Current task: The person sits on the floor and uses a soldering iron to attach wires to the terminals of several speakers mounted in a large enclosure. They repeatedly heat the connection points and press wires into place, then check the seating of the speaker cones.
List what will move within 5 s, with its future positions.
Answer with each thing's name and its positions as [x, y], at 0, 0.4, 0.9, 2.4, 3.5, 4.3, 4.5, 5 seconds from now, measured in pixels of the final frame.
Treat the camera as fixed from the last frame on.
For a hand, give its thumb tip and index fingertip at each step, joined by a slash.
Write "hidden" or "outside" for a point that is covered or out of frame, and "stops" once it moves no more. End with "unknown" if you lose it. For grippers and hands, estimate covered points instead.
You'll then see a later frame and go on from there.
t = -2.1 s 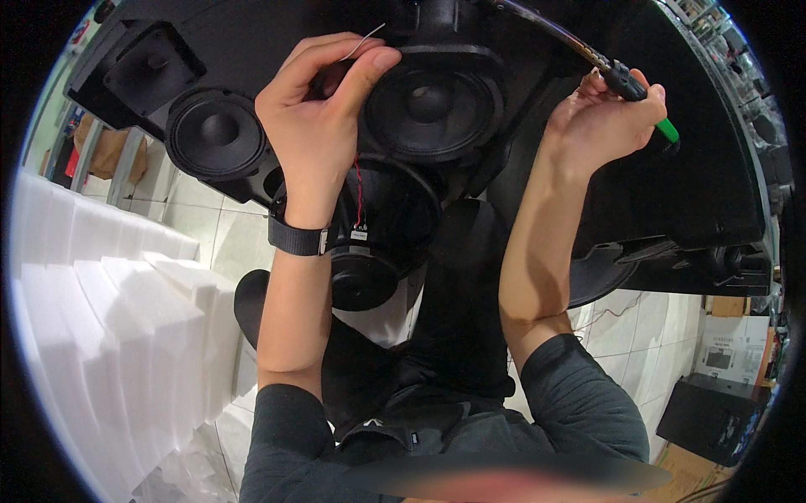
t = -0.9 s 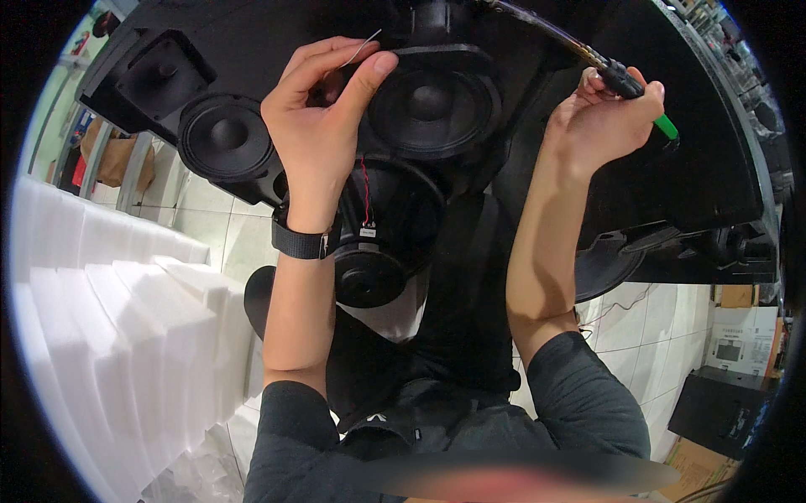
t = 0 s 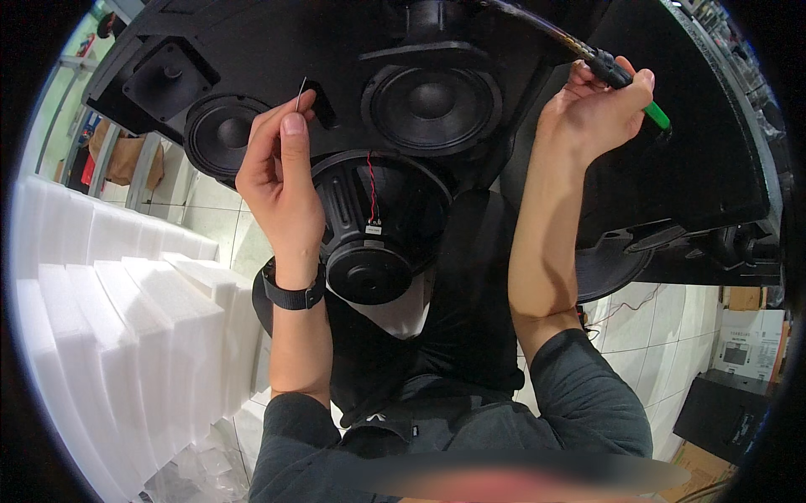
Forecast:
thin silver solder wire: [300, 96] [302, 94] [345, 9] hidden hidden hidden hidden hidden
left hand: [297, 118]/[306, 98] [298, 117]/[306, 97] [381, 5]/outside outside outside outside outside outside
right hand: [649, 81]/[614, 61] [649, 78]/[613, 61] [650, 75]/[614, 59] [664, 66]/[620, 50] [656, 62]/[618, 43] [665, 61]/[621, 49] stops

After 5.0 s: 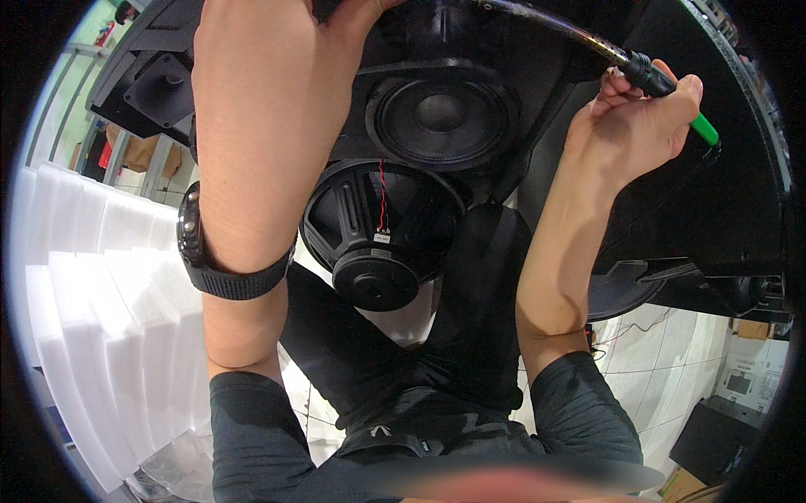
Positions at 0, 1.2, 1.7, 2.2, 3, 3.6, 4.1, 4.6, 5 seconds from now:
green-handled soldering iron: [612, 54] [621, 54] [653, 103] [623, 347] [597, 411] [588, 398] [573, 374] [570, 386] [570, 386]
thin silver solder wire: hidden [318, 25] [287, 243] [311, 267] [334, 188] [330, 189] [374, 225] hidden hidden
left hand: outside [287, 66]/[288, 36] [282, 261]/[282, 246] [302, 276]/[305, 271] [329, 220]/[346, 203] [328, 225]/[340, 199] [355, 254]/[358, 242] unknown
right hand: [698, 90]/[651, 69] [686, 87]/[652, 64] [718, 157]/[673, 116] [654, 318]/[632, 303] [583, 406]/[576, 403] [574, 395]/[563, 392] [581, 364]/[567, 364] [556, 375]/[550, 380] [501, 288]/[570, 245]

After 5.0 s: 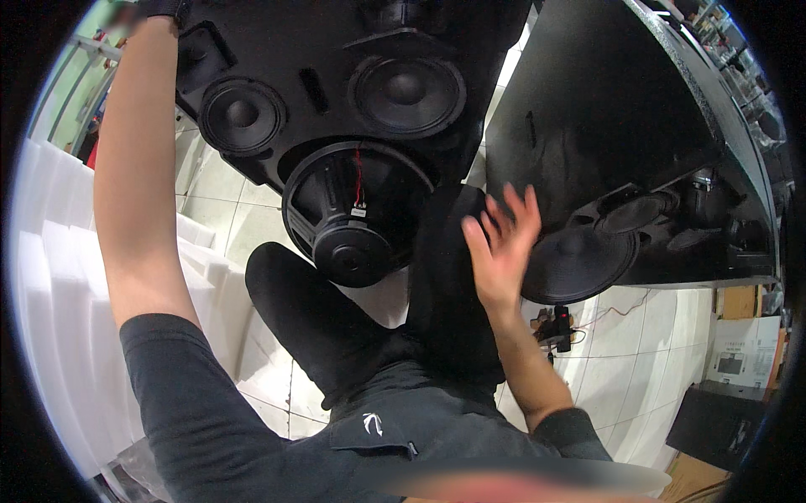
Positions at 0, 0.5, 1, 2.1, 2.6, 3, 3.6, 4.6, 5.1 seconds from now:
black horn tweeter with driver: [395, 19] [395, 19] [414, 22] [423, 32] [425, 31] [421, 31] [419, 45] [434, 31] [408, 23]
left hand: outside outside [288, 51]/[271, 33] [371, 28]/[405, 42] [373, 29]/[409, 36] [365, 30]/[401, 40] [364, 43]/[396, 51] [418, 55]/[429, 35] [382, 62]/[419, 41]
right hand: [465, 231]/[525, 196] [358, 27]/[478, 42] [387, 20]/[465, 32] [386, 21]/[445, 37] [385, 26]/[444, 36] [380, 23]/[441, 35] [381, 41]/[438, 41] [488, 40]/[404, 33] [443, 31]/[394, 36]

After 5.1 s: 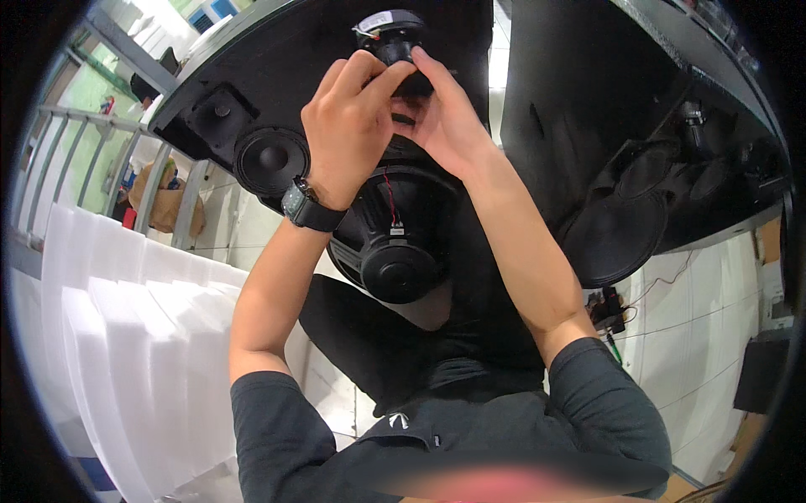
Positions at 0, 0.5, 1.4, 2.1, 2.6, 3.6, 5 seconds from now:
left hand: [384, 90]/[409, 65] [392, 86]/[417, 61] [373, 40]/[371, 18] [376, 31]/[377, 47] [370, 38]/[379, 46] [363, 46]/[362, 31] [378, 37]/[374, 30]

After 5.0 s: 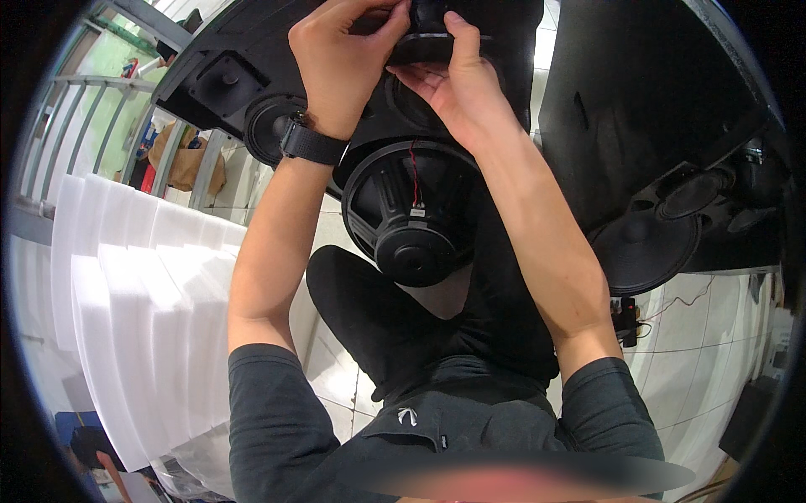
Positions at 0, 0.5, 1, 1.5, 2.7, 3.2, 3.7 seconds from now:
green-handled soldering iron: hidden [629, 353] [629, 353] [629, 353] [629, 353] [629, 353] [620, 367]
black horn tweeter with driver: [427, 26] [397, 23] [410, 20] [426, 30] [424, 24] hidden hidden
left hand: [401, 3]/outside [358, 16]/outside [365, 0]/outside outside [408, 57]/[400, 41] unknown
right hand: [449, 17]/[412, 32] [417, 24]/[412, 36] [430, 18]/[403, 36] [468, 13]/[421, 49] [473, 20]/[430, 49] [548, 273]/[548, 274] [614, 367]/[608, 361]

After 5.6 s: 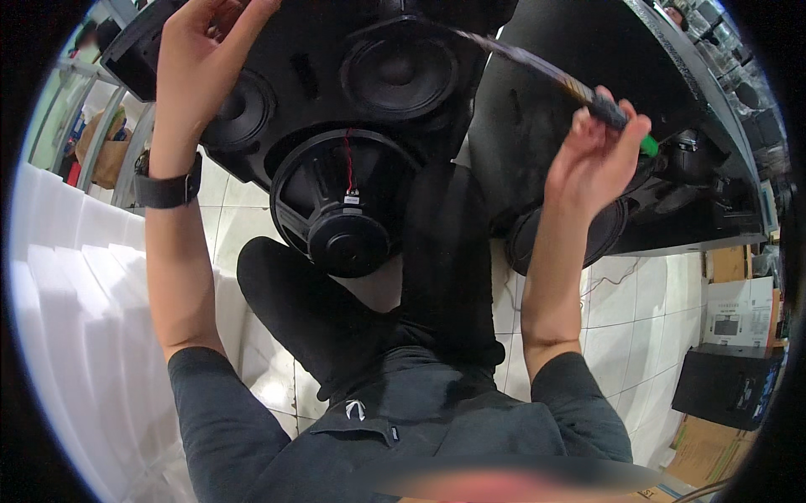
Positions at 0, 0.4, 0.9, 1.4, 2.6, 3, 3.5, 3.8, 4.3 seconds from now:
green-handled soldering iron: [573, 87] outside stops
left hand: [266, 1]/outside outside outside outside outside outside outside outside outside
right hand: [649, 138]/[623, 108] [604, 8]/[573, 1] outside/[562, 0] outside/[560, 3] outside outside/[556, 4] outside stops

